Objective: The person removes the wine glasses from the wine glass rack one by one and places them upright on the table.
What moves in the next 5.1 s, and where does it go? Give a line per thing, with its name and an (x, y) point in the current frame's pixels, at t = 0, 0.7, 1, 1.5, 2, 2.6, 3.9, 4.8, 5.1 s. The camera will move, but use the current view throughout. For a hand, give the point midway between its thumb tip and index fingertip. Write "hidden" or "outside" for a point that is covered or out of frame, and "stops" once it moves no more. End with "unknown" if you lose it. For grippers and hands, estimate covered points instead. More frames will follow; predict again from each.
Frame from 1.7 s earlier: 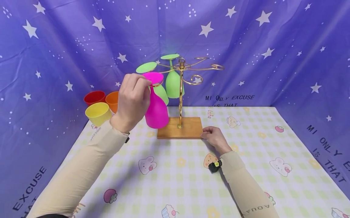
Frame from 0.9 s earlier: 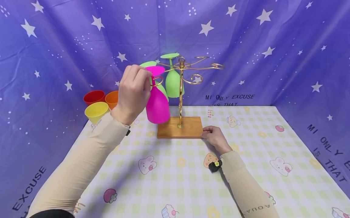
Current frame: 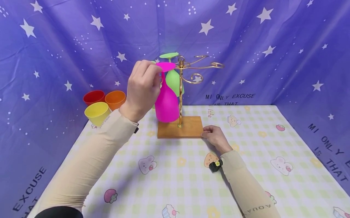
magenta plastic wine glass: (167, 102) (172, 112) (173, 114) (172, 124) (175, 130) (177, 132) (181, 122) (192, 120) (196, 119)
left hand: (162, 70) (167, 80) (166, 85) (164, 97) (161, 106) (157, 112) (156, 116) (166, 122) (166, 124)
right hand: (208, 133) (207, 132) (207, 132) (208, 133) (207, 132) (207, 130) (201, 123) (211, 117) (215, 116)

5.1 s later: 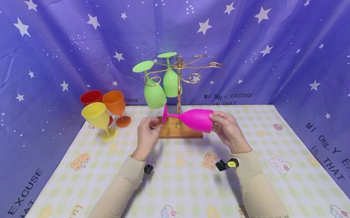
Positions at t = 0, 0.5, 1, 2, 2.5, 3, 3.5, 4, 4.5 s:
magenta plastic wine glass: (194, 119) (199, 119) (202, 119) (207, 120) (218, 118) (222, 114) (223, 107) (223, 103) (221, 102)
left hand: (164, 124) (163, 128) (162, 130) stops
right hand: (214, 116) (218, 115) (221, 115) (225, 115) (230, 114) (236, 110) (232, 101) (234, 99) (231, 97)

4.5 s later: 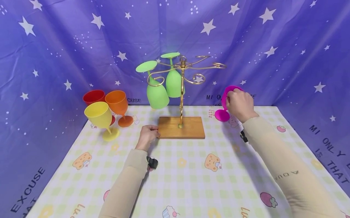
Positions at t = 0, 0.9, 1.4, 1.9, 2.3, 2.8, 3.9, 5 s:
right hand: (235, 99) (232, 98) (229, 96) (221, 104) (215, 111) (212, 119) (208, 127) (208, 131)

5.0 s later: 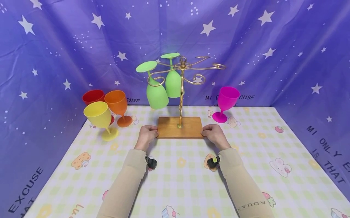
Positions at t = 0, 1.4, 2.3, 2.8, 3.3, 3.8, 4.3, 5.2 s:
left hand: (163, 131) (152, 98) (140, 69) (143, 68) (142, 66) (145, 62) (148, 58) (153, 59)

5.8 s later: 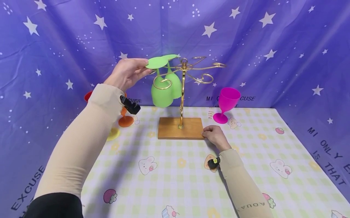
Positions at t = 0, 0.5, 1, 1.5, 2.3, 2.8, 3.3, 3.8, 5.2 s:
green plastic wine glass: (162, 90) (164, 91) (161, 94) (158, 99) (157, 106) (160, 115) (166, 124) (173, 127) (181, 122)
left hand: (153, 61) (155, 62) (151, 65) (146, 71) (141, 83) (146, 94) (152, 104) (158, 109) (158, 114)
right hand: (208, 132) (208, 132) (208, 132) (207, 132) (208, 132) (207, 132) (204, 124) (196, 121) (200, 119)

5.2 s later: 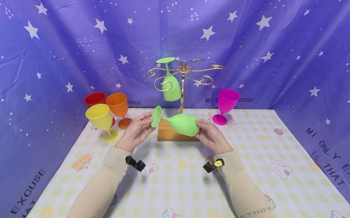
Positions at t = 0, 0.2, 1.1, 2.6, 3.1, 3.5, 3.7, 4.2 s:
green plastic wine glass: (180, 124) (182, 123) (196, 124) (220, 123) (232, 117) (236, 113) (239, 110) (245, 107)
left hand: (158, 116) (158, 118) (164, 129) (163, 134) stops
right hand: (199, 121) (202, 119) (214, 120) (234, 119) (242, 113) (245, 108) (247, 107) (254, 106)

